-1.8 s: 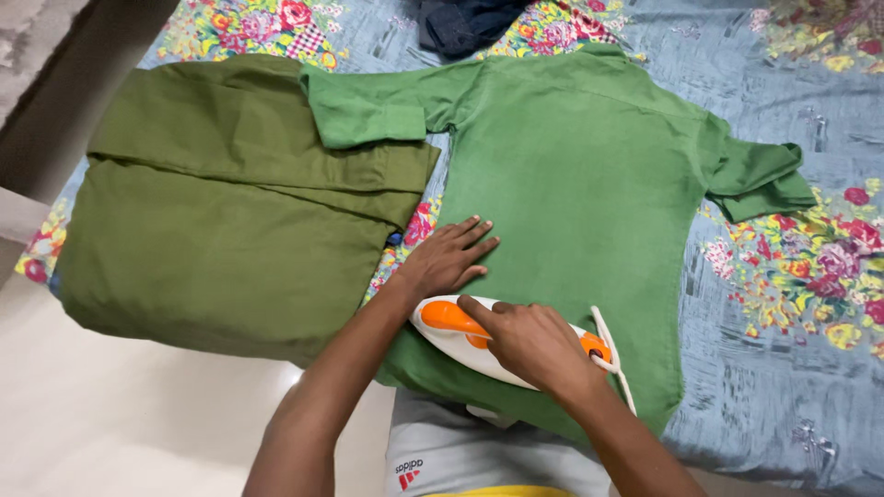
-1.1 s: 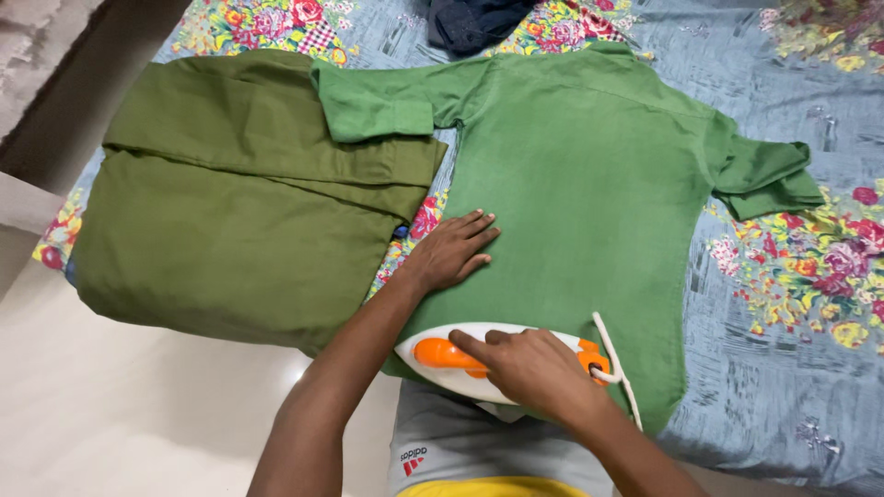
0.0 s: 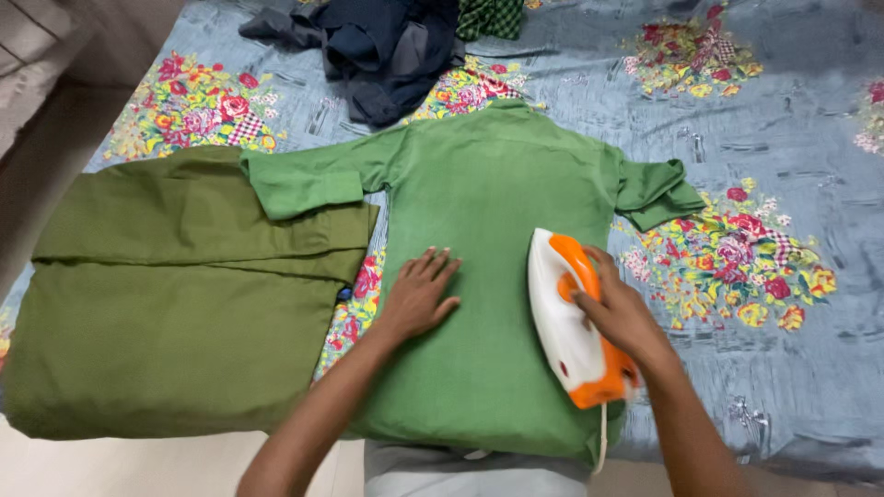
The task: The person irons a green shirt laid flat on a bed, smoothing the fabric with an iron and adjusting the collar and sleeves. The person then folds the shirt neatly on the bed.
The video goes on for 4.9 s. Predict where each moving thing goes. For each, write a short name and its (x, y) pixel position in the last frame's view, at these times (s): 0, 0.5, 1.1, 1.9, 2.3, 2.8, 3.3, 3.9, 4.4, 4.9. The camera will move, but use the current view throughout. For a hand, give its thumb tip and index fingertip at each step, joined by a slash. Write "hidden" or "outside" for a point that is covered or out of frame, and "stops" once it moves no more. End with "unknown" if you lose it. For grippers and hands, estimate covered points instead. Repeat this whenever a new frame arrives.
white and orange iron: (573, 318) (546, 278) (580, 270) (605, 282) (553, 226) (545, 194) (577, 197) (610, 204) (560, 244) (582, 260)
left hand: (457, 301)/(456, 258) (510, 273)/(507, 237) (515, 274)/(513, 241) (519, 274)/(515, 240) (509, 264)/(506, 226) (512, 213)/(514, 179) (512, 212)/(512, 181) (513, 213)/(512, 182) (508, 211)/(511, 176) (512, 206)/(512, 184)
right hand: (575, 297)/(586, 251) (544, 243)/(550, 206) (586, 241)/(588, 205) (613, 245)/(623, 209) (557, 198)/(561, 163) (554, 167)/(551, 137) (588, 164)/(585, 136) (626, 172)/(628, 144) (563, 211)/(565, 180) (586, 236)/(594, 200)

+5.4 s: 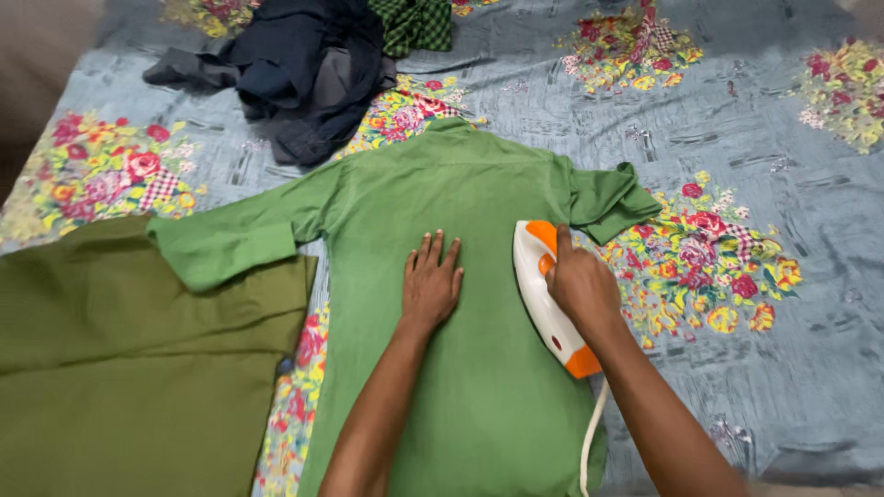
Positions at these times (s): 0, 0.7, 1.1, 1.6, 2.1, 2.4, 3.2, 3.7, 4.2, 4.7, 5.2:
white and orange iron: (554, 295) (540, 329) (560, 344) (558, 363) (531, 401) (544, 386) (581, 449) (669, 404) (681, 275) (699, 279) (681, 291)
left hand: (459, 270)/(455, 239) (440, 318)/(441, 290) (439, 315)/(441, 291) (447, 318)/(440, 292) (459, 327)/(437, 293) (459, 327)/(438, 294) (460, 327)/(439, 294) (461, 328)/(439, 295) (461, 326)/(440, 294) (454, 324)/(433, 293) (452, 320)/(433, 289)
right hand: (556, 266)/(565, 225) (533, 307)/(531, 294) (556, 330)/(552, 318) (549, 355)/(542, 340) (526, 397)/(519, 387) (545, 388)/(540, 370) (594, 466)/(578, 458) (663, 405)/(674, 378) (710, 284)/(712, 279) (706, 291)/(724, 288) (703, 343)/(741, 345)

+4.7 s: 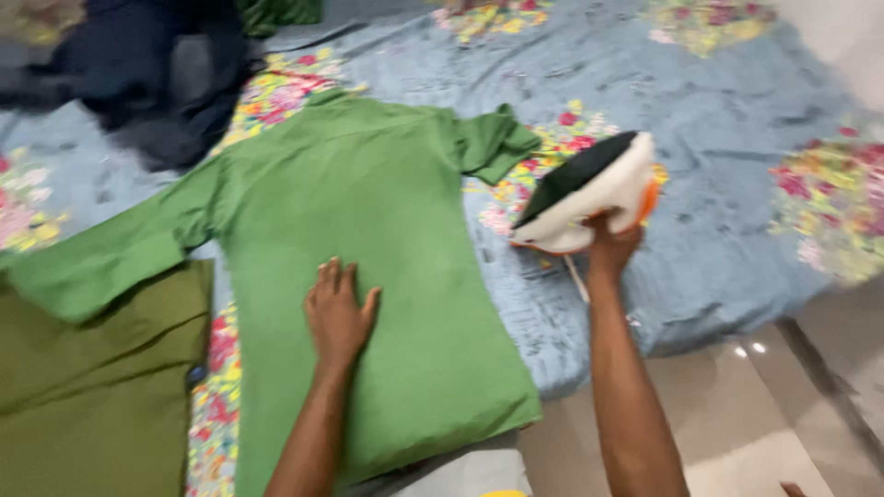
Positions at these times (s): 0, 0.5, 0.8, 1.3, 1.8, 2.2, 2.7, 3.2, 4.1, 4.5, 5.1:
white and orange iron: (590, 196) (572, 212) stops
bright green shirt: (359, 283) (359, 283) (359, 283) (359, 283) (359, 283) (369, 242) (362, 243) (362, 258) (367, 261) (361, 256) (370, 260)
left hand: (375, 291)/(349, 265) (373, 287)/(347, 261) (375, 289)/(348, 263) (294, 297)/(286, 273) (263, 257)/(256, 248) (331, 218)/(323, 203) (328, 214)/(319, 203) (321, 189)/(309, 194) (293, 186)/(306, 179) (301, 172)/(281, 173) (313, 174)/(300, 169)
right hand: (598, 206)/(613, 200) (598, 252)/(628, 245) (484, 279)/(487, 270) (294, 297)/(294, 284) (282, 248)/(276, 238) (363, 126)/(362, 109) (377, 147)/(373, 141) (352, 195)/(367, 194) (385, 170)/(381, 168) (383, 159)/(381, 152) (369, 160)/(382, 148)

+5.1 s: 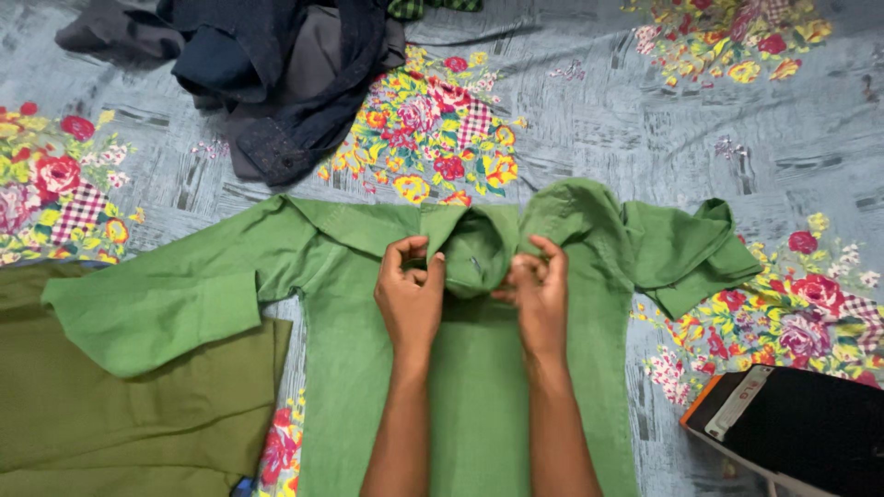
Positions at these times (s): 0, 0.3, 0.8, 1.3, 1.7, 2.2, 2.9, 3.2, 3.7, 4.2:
bright green shirt: (470, 359) (466, 336) (459, 326) (451, 313) (461, 327) (461, 327) (471, 345) (470, 351) (479, 342) (485, 336)
left hand: (438, 256)/(422, 243) (449, 171)/(427, 139) (477, 195)/(463, 179) (563, 179)/(558, 164) (509, 191)/(510, 161) (282, 290)/(268, 263) (162, 332)/(151, 311) (187, 305)/(134, 278) (311, 281)/(294, 245) (314, 273)/(292, 235)
right hand: (518, 260)/(535, 237) (538, 261)/(550, 228) (536, 268)/(570, 239) (547, 264)/(575, 238) (538, 264)/(566, 237) (482, 279)/(483, 247) (216, 275)/(253, 260) (236, 199)/(242, 154) (560, 81)/(592, 18) (615, 156)/(643, 114)

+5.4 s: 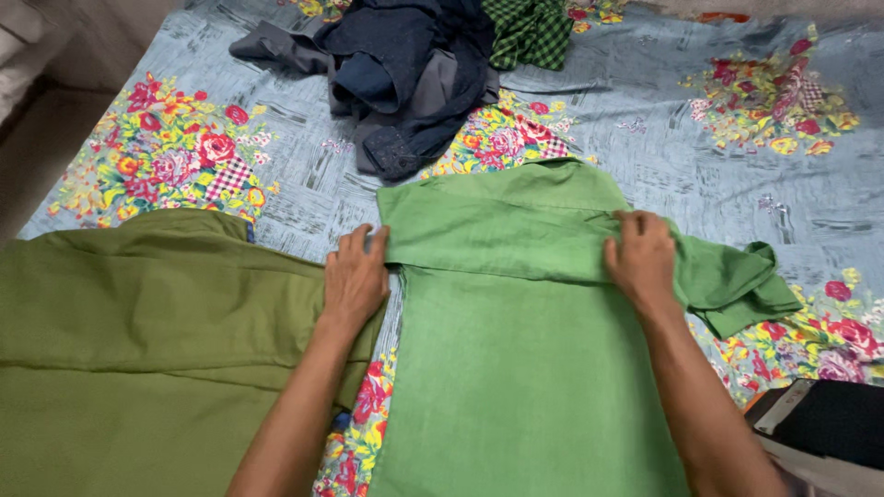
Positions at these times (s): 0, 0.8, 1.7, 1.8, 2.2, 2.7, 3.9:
left hand: (378, 265)/(382, 229) (386, 210)/(369, 205) (393, 218)/(367, 198) (391, 219)/(367, 198) (396, 228)/(357, 192) (407, 262)/(362, 224) (409, 266)/(414, 234)
right hand: (609, 242)/(618, 213) (616, 193)/(626, 194) (581, 186)/(593, 192) (597, 165)/(603, 169) (582, 197)/(602, 175) (605, 242)/(627, 237) (700, 233)/(716, 223)

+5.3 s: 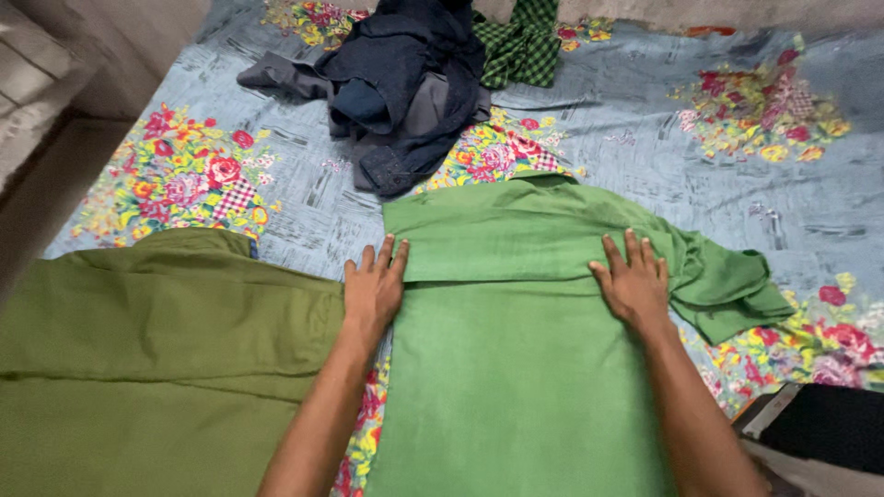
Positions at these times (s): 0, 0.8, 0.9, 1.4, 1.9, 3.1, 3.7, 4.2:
white and orange iron: (820, 439) (820, 439) (820, 439) (824, 375) (735, 333) (518, 260) (593, 268) (618, 266)
left hand: (391, 270)/(401, 239) (594, 373)/(606, 332) (634, 401)/(647, 359) outside (869, 409)/(845, 390) (446, 259)/(438, 226) (455, 261)/(435, 223) (454, 263)/(437, 225)
right hand: (591, 264)/(606, 234) (609, 359)/(621, 323) (641, 381)/(649, 345) outside (844, 426)/(872, 408) (535, 236)/(532, 193) (611, 251)/(624, 208) (646, 251)/(655, 209)

